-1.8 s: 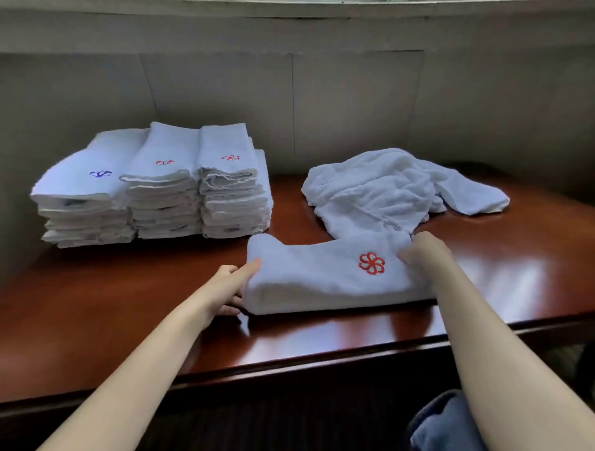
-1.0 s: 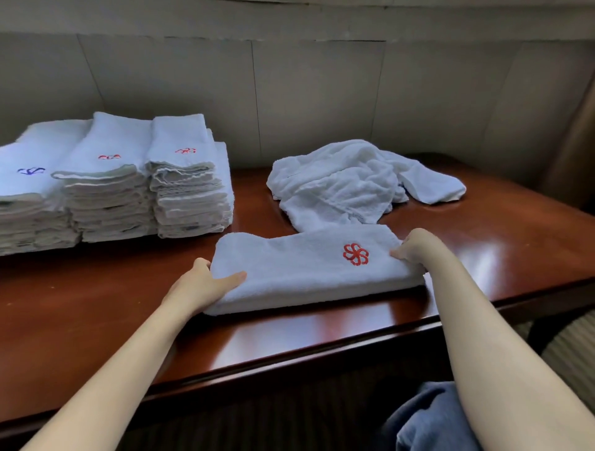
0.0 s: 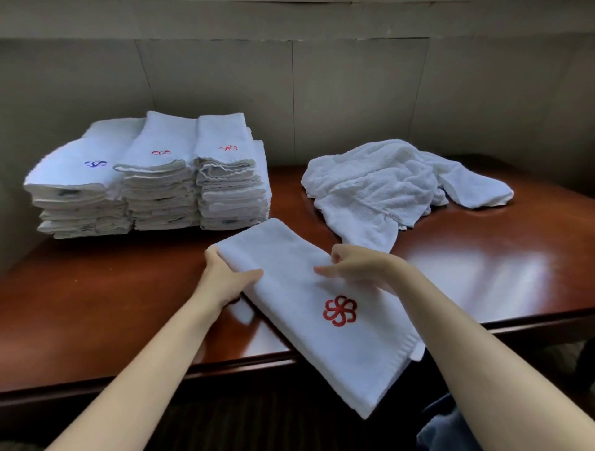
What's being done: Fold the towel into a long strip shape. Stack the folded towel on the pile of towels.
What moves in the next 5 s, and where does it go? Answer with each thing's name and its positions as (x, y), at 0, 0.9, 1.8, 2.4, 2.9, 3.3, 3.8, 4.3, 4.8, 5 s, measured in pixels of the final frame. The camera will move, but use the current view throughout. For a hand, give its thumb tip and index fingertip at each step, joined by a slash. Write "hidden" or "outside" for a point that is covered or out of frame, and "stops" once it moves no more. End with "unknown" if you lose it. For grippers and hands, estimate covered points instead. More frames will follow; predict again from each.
white towel with red flower: (316, 305) (294, 310) (111, 116) (116, 149) (119, 147) (106, 146) stops
white towel with purple flower: (389, 174) (389, 174) (389, 174) (389, 174) (389, 174) (389, 174) (389, 174) (389, 174) (400, 169) (393, 172)
left hand: (259, 266)/(224, 246) (244, 281)/(242, 237) (10, 22)/outside (61, 154)/(53, 136) (92, 153)/(83, 144) (99, 174)/(110, 165) (249, 207)/(260, 210) (335, 199)/(335, 183) (336, 192)/(338, 187) (355, 207)/(359, 195)
right hand: (313, 269)/(336, 271) (305, 277)/(284, 243) (111, 60)/(103, 18) (123, 140)/(122, 127) (110, 145)/(128, 144) (122, 162)/(105, 164) (358, 222)/(363, 214) (361, 224)/(367, 213) (356, 220)/(368, 203) (371, 213)/(382, 209)

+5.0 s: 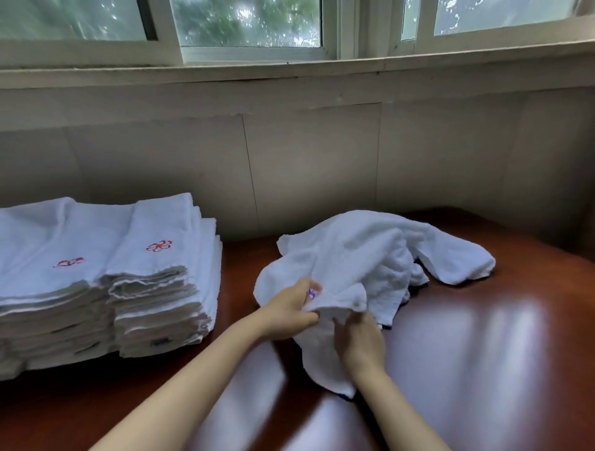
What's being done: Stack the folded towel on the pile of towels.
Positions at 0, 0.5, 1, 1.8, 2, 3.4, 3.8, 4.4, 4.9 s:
white towel with purple flower: (358, 260) (367, 310) (264, 398) (253, 436) (247, 414) (201, 405) (205, 429) (184, 438) (178, 426)
left hand: (316, 312)/(320, 294) (203, 372)/(240, 351) outside outside outside (6, 413)/outside outside/(23, 419) outside/(20, 370) outside
right hand: (339, 312)/(351, 303) (337, 356)/(349, 372) (252, 410)/(254, 407) outside (321, 441)/(306, 418) (243, 342)/(268, 301) (256, 371)/(267, 342) (239, 328)/(238, 313) (283, 273)/(275, 262)

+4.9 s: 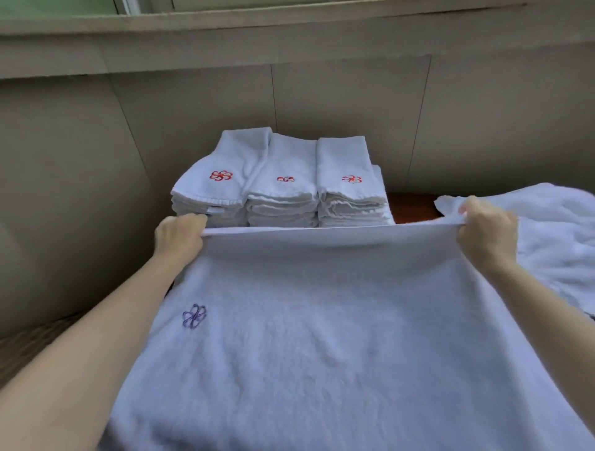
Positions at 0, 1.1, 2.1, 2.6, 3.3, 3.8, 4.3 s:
white towel with purple flower: (330, 330) (358, 377) (336, 358) (357, 370) (384, 377) stops
left hand: (192, 228)/(198, 232) (245, 323)/(241, 302) (418, 334)/(418, 311) (416, 337)/(419, 309) (433, 326)/(417, 348) (430, 329)/(420, 336) (425, 347)/(410, 309)
right hand: (485, 229)/(475, 217) (467, 341)/(451, 327) (565, 274)/(566, 265) outside (587, 340)/outside outside outside

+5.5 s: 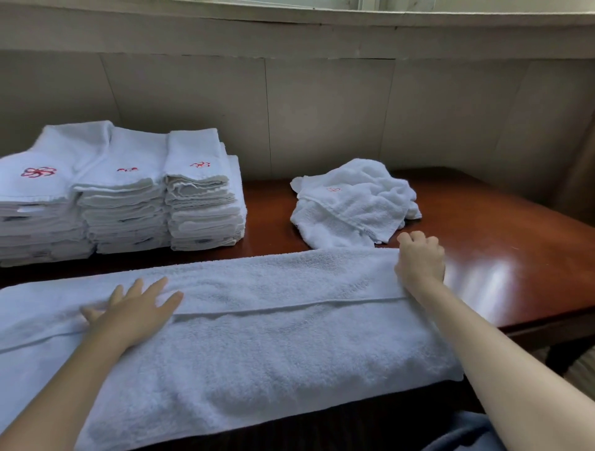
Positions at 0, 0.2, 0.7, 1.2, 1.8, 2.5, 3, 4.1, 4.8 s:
white towel with purple flower: (237, 339) (242, 343) (218, 346) (198, 345) (197, 342) (236, 335) (245, 332) (224, 304) (226, 285)
left hand: (182, 292)/(166, 276) (188, 296)/(172, 272) (50, 299)/(58, 300) (64, 289)/(62, 279) (65, 294)/(63, 279) (158, 276)/(142, 266) (205, 287)/(198, 264) outside (46, 280)/(46, 260)
right hand: (408, 255)/(405, 242) (314, 265)/(317, 259) (284, 267)/(285, 261) (172, 297)/(165, 297) (146, 314)/(147, 295) (308, 251)/(316, 234) (376, 254)/(381, 239) (296, 267)/(293, 268) (276, 245)/(294, 247)

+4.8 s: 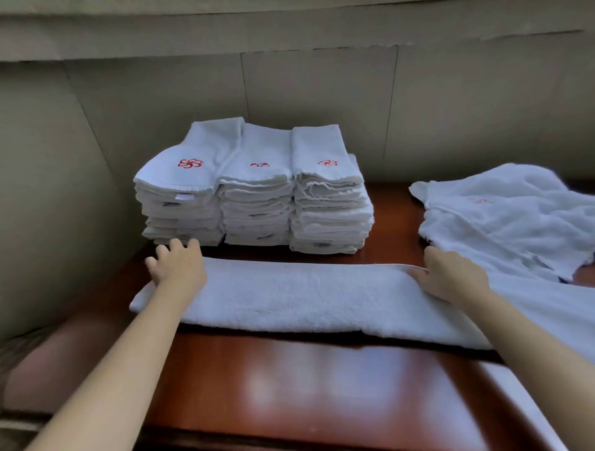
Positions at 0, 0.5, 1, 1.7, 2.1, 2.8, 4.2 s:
white towel with purple flower: (349, 299) (368, 307) (378, 327) (383, 326) (367, 323) (369, 320) (523, 339)
left hand: (190, 264)/(190, 245) (350, 293)/(343, 266) (343, 280)/(342, 272) (302, 273)/(291, 275) (182, 282)/(160, 281) (171, 284)/(159, 281) (428, 322)/(383, 275)
right hand: (408, 262)/(433, 270) (489, 301)/(477, 292) outside (506, 299)/(496, 286) (317, 306)/(320, 286) (311, 296)/(308, 293) outside

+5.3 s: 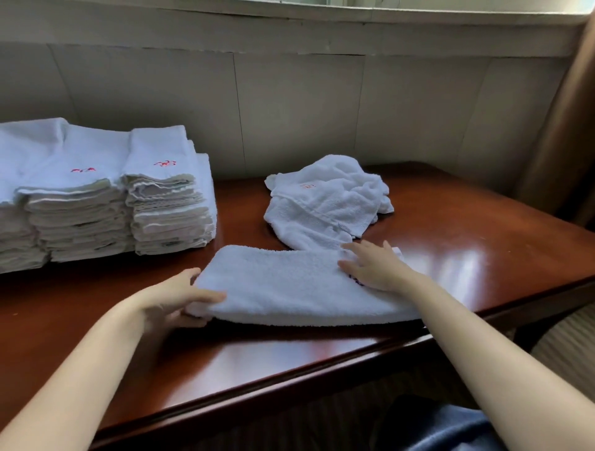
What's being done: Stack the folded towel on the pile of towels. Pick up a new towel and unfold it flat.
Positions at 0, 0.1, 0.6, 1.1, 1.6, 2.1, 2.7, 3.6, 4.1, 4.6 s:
white towel with purple flower: (305, 286) (297, 289) (282, 326) (251, 312) (97, 198) (86, 154) (82, 152) stops
left hand: (236, 300)/(223, 276) (195, 266)/(160, 259) (222, 294)/(201, 264) (193, 280)/(193, 237) (11, 148)/(13, 93) (63, 156)/(55, 168) (57, 148)/(37, 153) (147, 236)/(110, 213) (305, 243)/(300, 226) (314, 188)/(320, 207)
right hand: (338, 262)/(341, 248) (325, 264)/(340, 269) (283, 256)/(277, 253) (260, 268)/(247, 240) (128, 159)/(108, 112) (112, 151)/(122, 155) (89, 149)/(100, 151) (220, 222)/(210, 206) (346, 233)/(351, 213) (335, 212)/(333, 217)

